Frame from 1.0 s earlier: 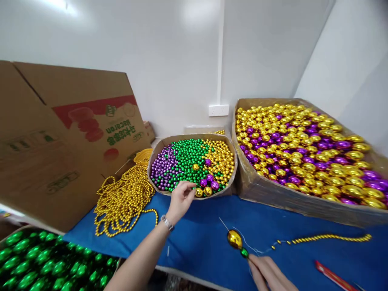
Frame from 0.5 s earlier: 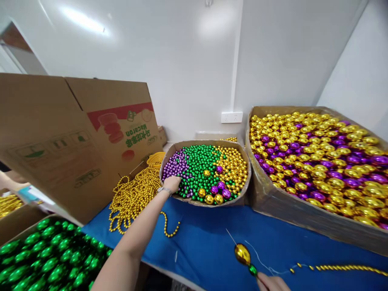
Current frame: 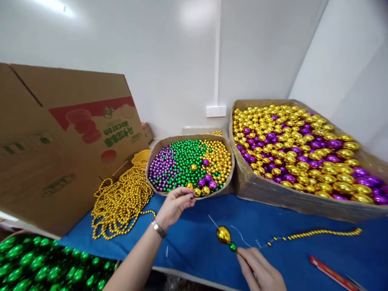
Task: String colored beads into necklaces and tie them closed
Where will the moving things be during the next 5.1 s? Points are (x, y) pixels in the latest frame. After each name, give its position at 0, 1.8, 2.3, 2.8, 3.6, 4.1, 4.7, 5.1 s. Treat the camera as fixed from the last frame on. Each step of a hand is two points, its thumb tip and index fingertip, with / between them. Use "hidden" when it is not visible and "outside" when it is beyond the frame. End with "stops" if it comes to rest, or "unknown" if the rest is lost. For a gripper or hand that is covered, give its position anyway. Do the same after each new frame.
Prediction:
long beading needle: hidden (221, 229) (217, 233) (212, 233) (216, 239) (214, 241) (216, 240) (214, 246)
partly strung bead necklace: hidden (286, 237) (290, 237) (283, 240) (286, 245) (286, 244) (286, 244) (282, 243)
large green bead: hidden hidden hidden (113, 212) (190, 217) (192, 217) (191, 217) (201, 225)

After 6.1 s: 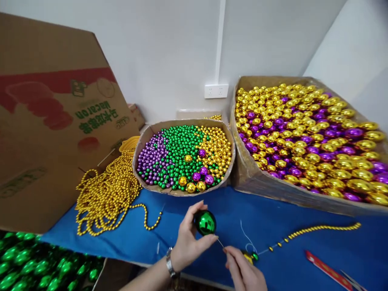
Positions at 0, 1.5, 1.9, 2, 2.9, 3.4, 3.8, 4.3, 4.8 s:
long beading needle: (221, 243) hidden (225, 208) (223, 211) (242, 230) (228, 210) (222, 211) (216, 213) (212, 220)
partly strung bead necklace: (287, 240) hidden (297, 249) (296, 250) (291, 248) (290, 245) (288, 243) stops
large green bead: (205, 222) hidden (235, 230) (234, 231) (218, 234) (229, 243) (229, 243) hidden hidden
small gold bead: hidden hidden (217, 189) (214, 194) (216, 226) hidden hidden hidden hidden
medium purple bead: hidden hidden hidden hidden hidden hidden hidden (206, 182) (199, 191)
left hand: (214, 236)/(202, 202) (218, 161)/(223, 162) (216, 189)/(219, 184) (212, 191)/(216, 189) (214, 212)/(215, 214) (218, 189)/(224, 182) (209, 185)/(216, 186) (206, 181)/(205, 175) (198, 185)/(196, 182)

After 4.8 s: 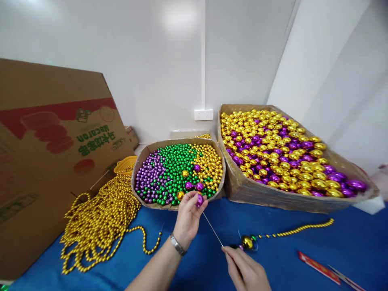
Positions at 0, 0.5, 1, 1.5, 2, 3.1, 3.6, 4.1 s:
long beading needle: (213, 229) (215, 230) (216, 233) (210, 221) (203, 225) (205, 220) (201, 221) (203, 222)
medium purple bead: (199, 200) (204, 209) (202, 216) (222, 238) (215, 242) stops
small green bead: hidden hidden hidden hidden (182, 196) (212, 230) stops
left hand: (198, 194)/(196, 193) (203, 204)/(199, 199) (207, 218)/(199, 205) (177, 200)/(179, 191) (179, 197)/(181, 194) (188, 202)/(188, 191) (186, 201)/(186, 194) (195, 212)/(193, 200)

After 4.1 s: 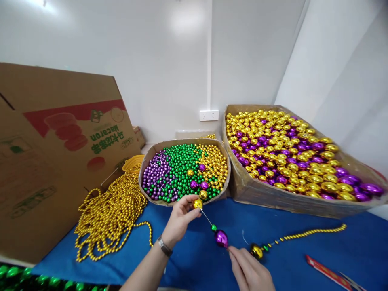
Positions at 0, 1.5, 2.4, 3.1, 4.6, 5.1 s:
long beading needle: (207, 219) (214, 228) (213, 231) (253, 205) (218, 225) (218, 228)
partly strung bead necklace: (282, 239) (283, 240) (282, 241) (297, 241) (286, 242) (285, 242)
medium purple bead: (221, 238) (226, 242) (224, 245) (270, 227) (235, 249) (233, 247)
small green bead: (214, 228) (218, 232) (217, 235) (261, 215) (226, 236) (224, 236)
medium gold bead: (198, 205) (207, 218) (206, 222) outside hidden hidden
medium gold bead: hidden (196, 199) (196, 199) (196, 199) (206, 211) (208, 215)
left hand: (200, 209)/(198, 197) (210, 223)/(206, 210) (208, 226)/(204, 211) outside (206, 206)/(210, 202) (213, 218)/(213, 206)
right hand: (236, 258)/(227, 248) (240, 260)/(232, 251) (236, 262)/(229, 254) (280, 240)/(274, 241) (250, 270)/(241, 259) (250, 269)/(240, 257)

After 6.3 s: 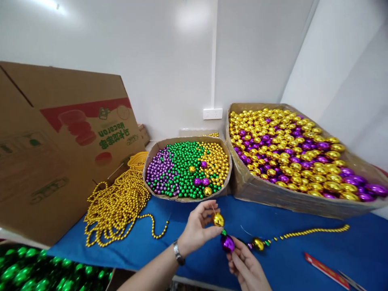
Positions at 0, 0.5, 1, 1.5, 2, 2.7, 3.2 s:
long beading needle: (215, 212) (212, 214) (208, 215) (208, 214) (208, 214) (207, 216) (249, 229)
small gold bead: hidden hidden hidden (234, 259) (234, 259) (234, 260) (228, 219)
medium purple bead: (228, 243) (229, 245) (230, 247) (231, 244) (232, 244) (231, 244) (220, 220)
small green bead: (224, 233) (223, 235) (223, 237) (224, 233) (226, 234) (224, 233) (214, 228)
medium gold bead: (219, 221) (217, 223) (215, 226) (215, 222) (215, 223) (213, 223) (217, 229)
left hand: (223, 230)/(216, 203) (169, 181)/(170, 179) (181, 184)/(183, 182) (198, 200)/(201, 200) (200, 203)/(204, 203) (203, 209)/(204, 205) (215, 212)/(215, 213)

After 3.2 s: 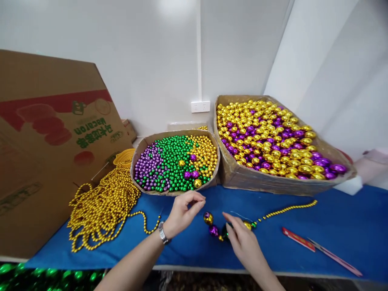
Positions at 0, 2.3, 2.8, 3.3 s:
long beading needle: (236, 214) (255, 193) (229, 209) (202, 224)
partly strung bead necklace: (260, 220) (243, 206) stops
large green bead: hidden hidden (127, 199) (181, 202)
right hand: (228, 225)/(221, 214) (260, 222)/(252, 218) unknown

